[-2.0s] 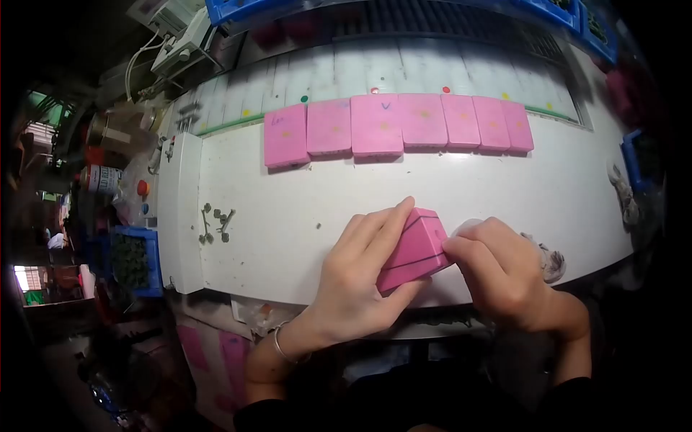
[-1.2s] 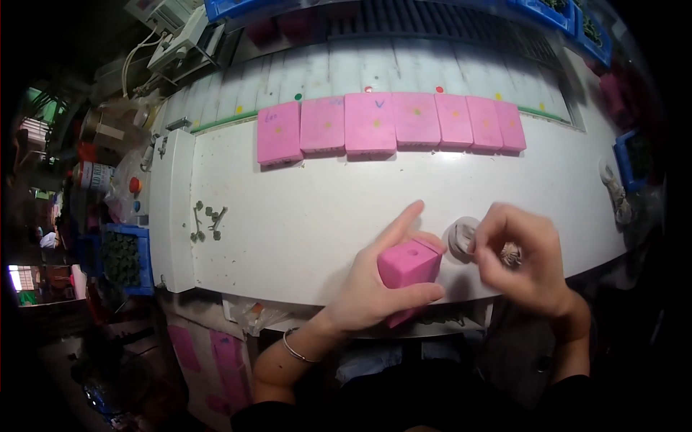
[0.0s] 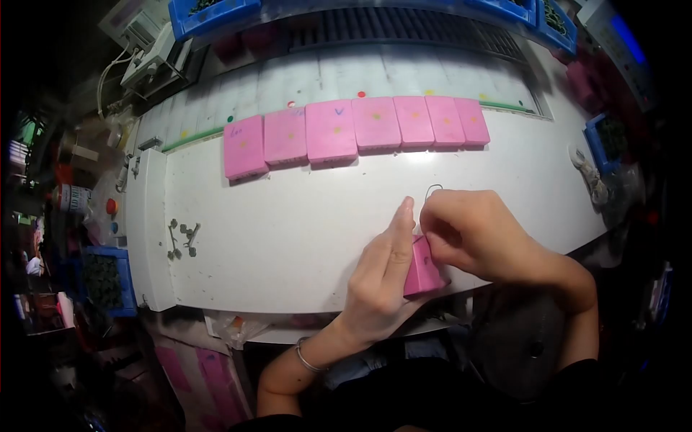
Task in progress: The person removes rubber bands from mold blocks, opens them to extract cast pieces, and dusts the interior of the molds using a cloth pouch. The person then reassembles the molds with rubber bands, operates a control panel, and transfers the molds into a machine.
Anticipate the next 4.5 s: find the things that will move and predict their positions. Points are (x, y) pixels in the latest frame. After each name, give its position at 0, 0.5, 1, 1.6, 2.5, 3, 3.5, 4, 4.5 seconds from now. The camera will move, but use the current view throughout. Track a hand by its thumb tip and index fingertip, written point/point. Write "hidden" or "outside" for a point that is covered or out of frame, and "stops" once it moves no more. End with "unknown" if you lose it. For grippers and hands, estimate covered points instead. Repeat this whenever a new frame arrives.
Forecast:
pink rubber mold block: (424, 268) (394, 280) (398, 267) (402, 271) (383, 270) (377, 269) (378, 270) (378, 269) (385, 266)
black rubber band: (419, 235) (427, 194) stops
left hand: (441, 272)/(411, 206) (437, 300)/(393, 241) (415, 295)/(390, 225) (397, 288)/(390, 231) (389, 291)/(370, 233) (381, 293)/(360, 233) stops
right hand: (436, 236)/(437, 227) (435, 201)/(437, 196) (420, 270)/(437, 256) (389, 301)/(414, 270) (416, 283)/(398, 258) (400, 287)/(389, 230) (401, 284)/(394, 242) (396, 284)/(395, 249) (402, 285)/(399, 238)

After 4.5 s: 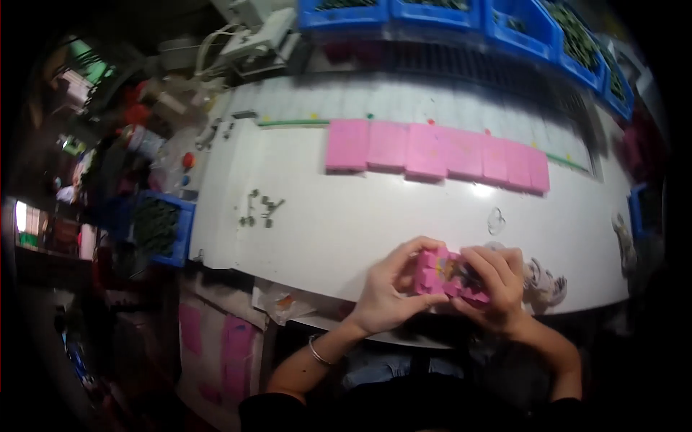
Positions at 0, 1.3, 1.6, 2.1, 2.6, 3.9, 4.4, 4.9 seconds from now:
pink rubber mold block: (448, 275) (438, 203) stops
short pink and blue mold insert: hidden (485, 276) (478, 269) (456, 249) stops
long pink and blue mold insert: hidden (460, 272) (441, 276) (454, 283) (474, 297) (445, 295) (443, 300) (456, 299)
green wax ring casting: hidden (477, 272) (456, 276) (470, 280) (497, 294) (476, 285) (473, 286) (493, 297)
left hand: (442, 299)/(436, 241) (458, 295)/(463, 245) (444, 290)/(449, 259) (446, 290)/(453, 269) (472, 304)/(475, 280) (476, 298)/(477, 271) (467, 296)/(480, 255) (472, 298)/(503, 264)
right hand: (457, 295)/(469, 252) (471, 287)/(480, 259) (482, 278)/(472, 272) (462, 290)/(464, 270) (483, 302)/(493, 276) (492, 291)/(494, 287) (483, 318)/(480, 325) (494, 306)/(503, 284)

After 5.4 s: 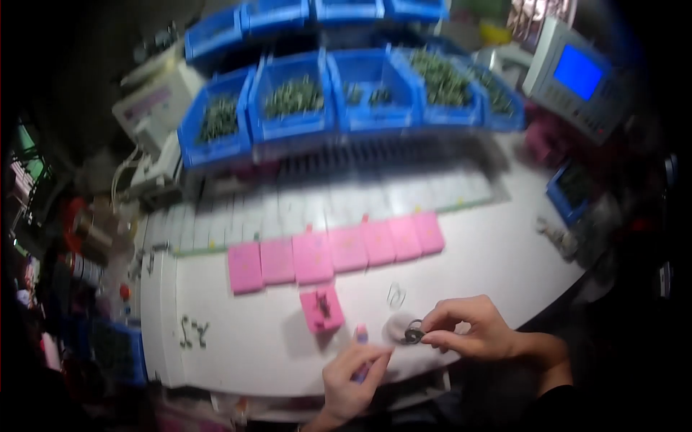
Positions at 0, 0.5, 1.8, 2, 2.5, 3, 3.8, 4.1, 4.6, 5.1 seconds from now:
short pink and blue mold insert: (361, 334) (361, 334) (367, 346) (367, 349) (362, 352) (378, 357) (383, 341) (408, 318) (401, 322) (399, 323)
long pink and blue mold insert: (361, 373) hidden (345, 354) (342, 357) (343, 362) (357, 363) (376, 354) (402, 336) (396, 346) (400, 344)
left hand: (381, 358)/(386, 347) (378, 359)/(379, 361) (347, 361)/(339, 345) (345, 363)/(337, 348) (345, 367)/(339, 354) (358, 370)/(351, 354) (367, 356)/(368, 348) (357, 351)/(367, 343) (308, 336)/(291, 317) (327, 314)/(312, 287)
right hand: (427, 341)/(424, 332) outside (374, 351)/(372, 339) (372, 355)/(373, 344) (367, 356)/(362, 344) (387, 360)/(380, 351) (379, 367)/(382, 333) (401, 346)/(408, 315) (398, 351)/(390, 323) (395, 351)/(387, 319)

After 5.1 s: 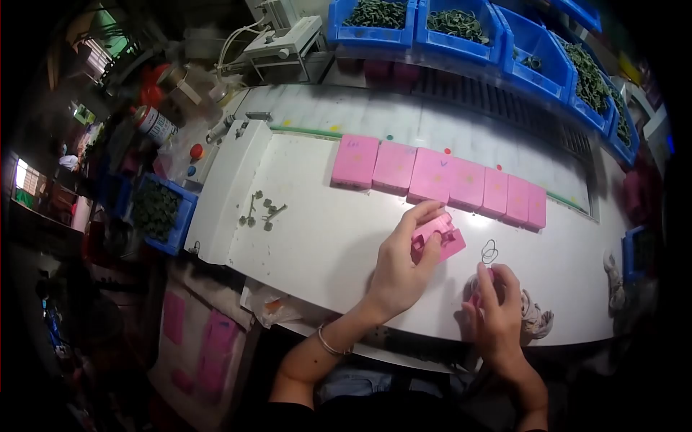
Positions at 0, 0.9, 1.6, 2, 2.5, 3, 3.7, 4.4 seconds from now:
pink rubber mold block: (438, 240) (456, 274) (452, 273) (449, 274) (448, 274) (449, 270) (453, 273) (452, 289)
tied cloth powder pouch: (524, 313) (524, 313) (524, 313) (510, 267) (481, 279) (473, 290) (536, 296) (536, 296)
left hand: (436, 236)/(432, 203) (463, 269)/(460, 236) (452, 312)/(457, 244) (438, 317)/(458, 233) (439, 318)/(460, 238) (441, 314)/(460, 238) (452, 310)/(470, 254) (456, 314)/(474, 264)
right hand: (466, 307)/(481, 269) (468, 288)/(478, 249) (507, 269)/(516, 227) (515, 285)/(512, 253) (482, 300)/(467, 273) (477, 308)/(465, 277) (499, 306)/(506, 274) (470, 326)/(507, 254)

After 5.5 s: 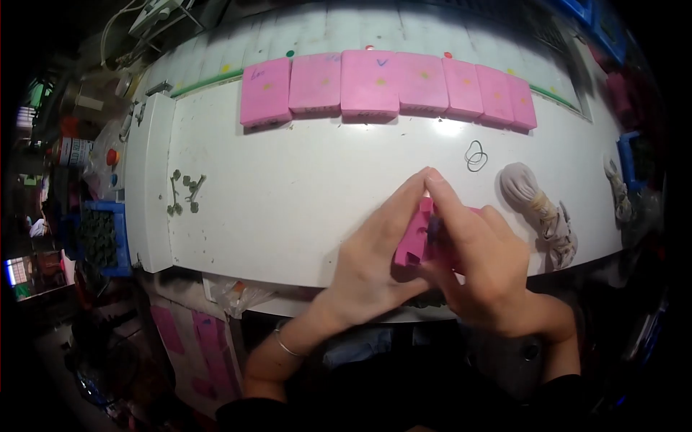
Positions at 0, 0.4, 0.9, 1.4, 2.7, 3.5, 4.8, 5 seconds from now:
black rubber band: (476, 154) (476, 154) (476, 154) (476, 154) (471, 155) (469, 163) (419, 169) (407, 145)
black rubber band: (477, 160) (477, 160) (477, 160) (477, 160) (471, 159) (470, 166) (426, 172) (427, 164)
left hand: (442, 277)/(435, 183) (417, 261)/(423, 197) (416, 262)/(421, 208) (427, 272)/(424, 210) (424, 217)/(436, 187) (412, 213)/(424, 187) (411, 183)/(409, 170) (413, 179)/(403, 160)
right hand: (438, 251)/(437, 177) (452, 261)/(446, 187) (456, 255)/(446, 210) (493, 166)/(493, 143) (475, 167)/(480, 165) (477, 167)/(483, 165) (438, 171)/(436, 171) (440, 173)/(439, 175)

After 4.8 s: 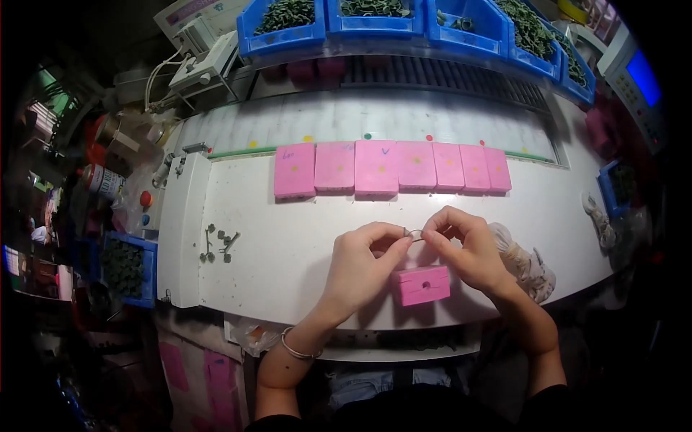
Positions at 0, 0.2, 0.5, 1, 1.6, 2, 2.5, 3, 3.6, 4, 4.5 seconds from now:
pink rubber mold block: (422, 286) (422, 286) (422, 286) (423, 285) (432, 282) (434, 281) (426, 285) (426, 285) (426, 285) (398, 254) (443, 274)
black rubber band: (413, 234) (403, 217) (394, 211) (394, 211) (394, 211) (394, 211) (389, 211) (427, 259) (483, 253) (461, 266) (467, 271)
black rubber band: (417, 237) (417, 231) (441, 258) (482, 276) (457, 279) (450, 277) (443, 283) (443, 283) (443, 283) (389, 266) (427, 278)
left hand: (406, 245)/(405, 235) (407, 242)/(401, 228) (426, 255)/(420, 256) (413, 294)/(408, 259) (426, 306)/(418, 269) (417, 298)/(418, 265) (387, 287)/(385, 255) (405, 256)/(407, 248) (438, 330)/(434, 319) (396, 286)/(373, 258) (425, 306)/(422, 274)
right hand: (427, 235)/(425, 235) (427, 236)/(427, 238) (466, 266)/(445, 259) (471, 291)/(477, 267) (444, 299)/(448, 256) (456, 291)/(452, 258) (398, 216)/(403, 213) (439, 258)/(441, 258) (467, 265)/(475, 245) (449, 278)/(444, 252) (456, 288)/(453, 247)

